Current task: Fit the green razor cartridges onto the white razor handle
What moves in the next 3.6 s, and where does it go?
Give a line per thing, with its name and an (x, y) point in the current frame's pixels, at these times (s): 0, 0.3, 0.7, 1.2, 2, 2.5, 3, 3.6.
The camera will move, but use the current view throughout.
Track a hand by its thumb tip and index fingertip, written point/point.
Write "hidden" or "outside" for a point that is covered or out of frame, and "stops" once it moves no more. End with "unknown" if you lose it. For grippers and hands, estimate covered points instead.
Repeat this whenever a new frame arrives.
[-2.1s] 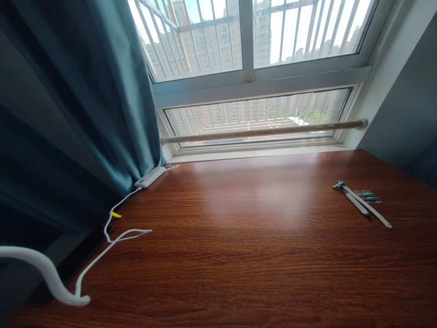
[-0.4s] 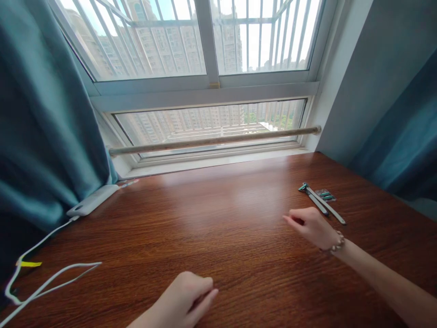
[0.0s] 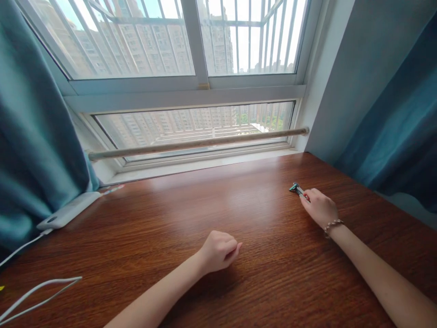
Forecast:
black and silver razor handle: (300, 193) (300, 193) (300, 193) (300, 193) (301, 196) (299, 196) (244, 207) (223, 212)
white toothbrush: (302, 192) (302, 192) (302, 192) (302, 192) (312, 202) (309, 204) (252, 220) (230, 222)
clear pack of green razor cartridges: (314, 193) (314, 193) (314, 193) (314, 193) (313, 193) (317, 192) (281, 202) (244, 215)
single green razor cartridge: (294, 187) (294, 187) (294, 187) (294, 187) (291, 187) (291, 187) (239, 198) (221, 203)
left hand: (237, 248)/(229, 257) (238, 252)/(230, 260) (239, 254)/(230, 260) (239, 255)/(230, 261) (314, 210)/(316, 206) (317, 211)/(314, 210) (251, 224)/(254, 221) (224, 232)/(233, 226)
right hand: (302, 198)/(305, 200) (307, 201)/(310, 203) (306, 202)/(309, 203) (305, 202)/(308, 203) (314, 196)/(317, 188) (315, 196)/(319, 189) (278, 207)/(280, 196) (238, 222)/(242, 207)

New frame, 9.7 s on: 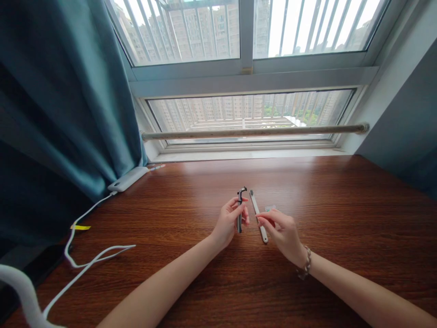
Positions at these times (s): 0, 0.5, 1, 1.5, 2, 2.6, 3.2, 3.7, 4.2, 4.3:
black and silver razor handle: (240, 212) (246, 219) (246, 221) (245, 221) (245, 221) (244, 221) (242, 216) stops
single green razor cartridge: (244, 189) (259, 203) (261, 206) (260, 207) (260, 207) (262, 204) (268, 214) (271, 227) hidden hidden
left hand: (245, 204)/(248, 202) (248, 207)/(254, 224) (250, 209)/(253, 226) (251, 210)/(253, 227) (251, 211)/(253, 226) (249, 209)/(250, 225) (243, 202)/(249, 218) (246, 206)/(254, 217) (252, 210)/(260, 216) (252, 210)/(259, 215)
right hand: (260, 221)/(256, 218) (263, 215)/(258, 200) (264, 216)/(258, 201) (264, 216)/(257, 202) (264, 217)/(257, 201) (266, 213)/(260, 198) (274, 223)/(266, 211) (278, 234)/(273, 231) (261, 230)/(261, 226) (263, 230)/(259, 225)

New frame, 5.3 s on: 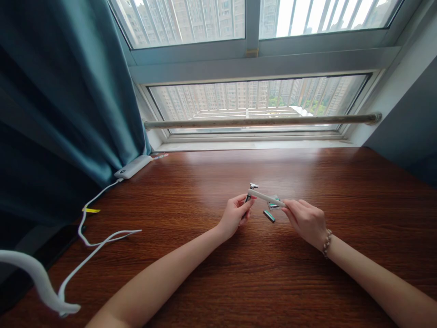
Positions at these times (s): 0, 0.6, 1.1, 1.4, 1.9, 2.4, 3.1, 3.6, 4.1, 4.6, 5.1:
black and silver razor handle: (248, 199) (246, 199) (246, 200) (248, 200) (245, 208) stops
left hand: (254, 201)/(256, 201) (254, 202)/(255, 200) (254, 202)/(255, 200) (254, 201)/(257, 199) (250, 197)/(259, 202) (246, 196)/(256, 204) (246, 196)/(252, 203) (247, 199)/(253, 203) (248, 200)/(254, 208) (249, 201)/(254, 210) (247, 195)/(248, 201)
right hand: (285, 211)/(283, 206) (282, 213)/(281, 208) (282, 212)/(280, 212) (283, 210)/(283, 213) (281, 213)/(281, 215) (282, 213)/(280, 209) (282, 214)/(280, 212) (286, 208)/(287, 212) (286, 208)/(280, 212) (287, 209)/(280, 210) (285, 212)/(287, 217)

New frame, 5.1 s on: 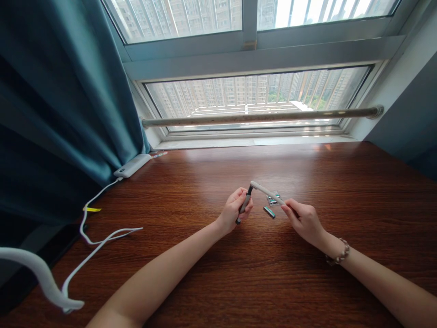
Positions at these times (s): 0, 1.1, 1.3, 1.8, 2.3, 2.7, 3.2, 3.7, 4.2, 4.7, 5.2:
black and silver razor handle: (245, 203) (246, 194) (244, 191) (245, 193) (246, 194) (242, 194) (242, 199) stops
white toothbrush: (270, 194) (268, 196) (268, 195) (279, 183) (280, 185) (279, 185) (282, 184) (283, 185) (266, 202) (278, 193) (271, 212)
single green razor cartridge: (269, 211) (269, 211) (269, 211) (269, 211) (269, 211) (269, 211) (269, 211) (268, 206) (266, 218) (261, 215) (256, 220)
left hand: (247, 192)/(248, 198) (246, 191)/(244, 194) (245, 191)/(243, 193) (246, 195)/(246, 194) (245, 197)/(244, 199) (243, 195)/(243, 197) (277, 223)/(266, 209) (270, 215)/(265, 203) (268, 230)/(269, 211) (265, 227)/(264, 211) (258, 228)/(259, 214)
right hand: (286, 208)/(287, 213) (281, 210)/(285, 216) (282, 210)/(284, 212) (290, 197)/(289, 209) (291, 195)/(288, 209) (290, 196)/(287, 210) (293, 193)/(288, 207) (293, 195)/(287, 207) (270, 219)/(270, 224) (288, 207)/(279, 209) (289, 214)/(278, 208)

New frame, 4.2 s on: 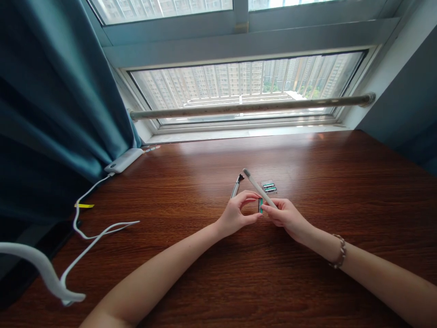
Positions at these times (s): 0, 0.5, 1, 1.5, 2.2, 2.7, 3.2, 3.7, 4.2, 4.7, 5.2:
white toothbrush: (260, 190) (271, 181) (265, 200) (269, 195) (270, 185) (269, 191) (268, 199) (267, 198) (270, 182) (267, 194) (268, 191)
single green razor cartridge: (260, 206) (255, 203) (251, 207) (251, 205) (251, 205) (252, 203) (252, 203) (249, 199) (247, 196) stops
left hand: (262, 217)/(263, 199) (259, 214)/(258, 199) (252, 215)/(253, 202) (252, 215)/(253, 200) (250, 218)/(252, 200) (252, 215)/(252, 200) (252, 215)/(253, 198) (251, 209)/(250, 193) (251, 207)/(248, 190) stops
right hand: (264, 206)/(264, 211) (280, 195)/(273, 196) (282, 201)/(272, 195) (284, 199)/(275, 193) (286, 193)/(281, 185) (287, 197)/(280, 188) (285, 202)/(277, 194) (285, 200)/(278, 192) (287, 193)/(282, 186) (285, 197)/(279, 190) (286, 197)/(281, 192)

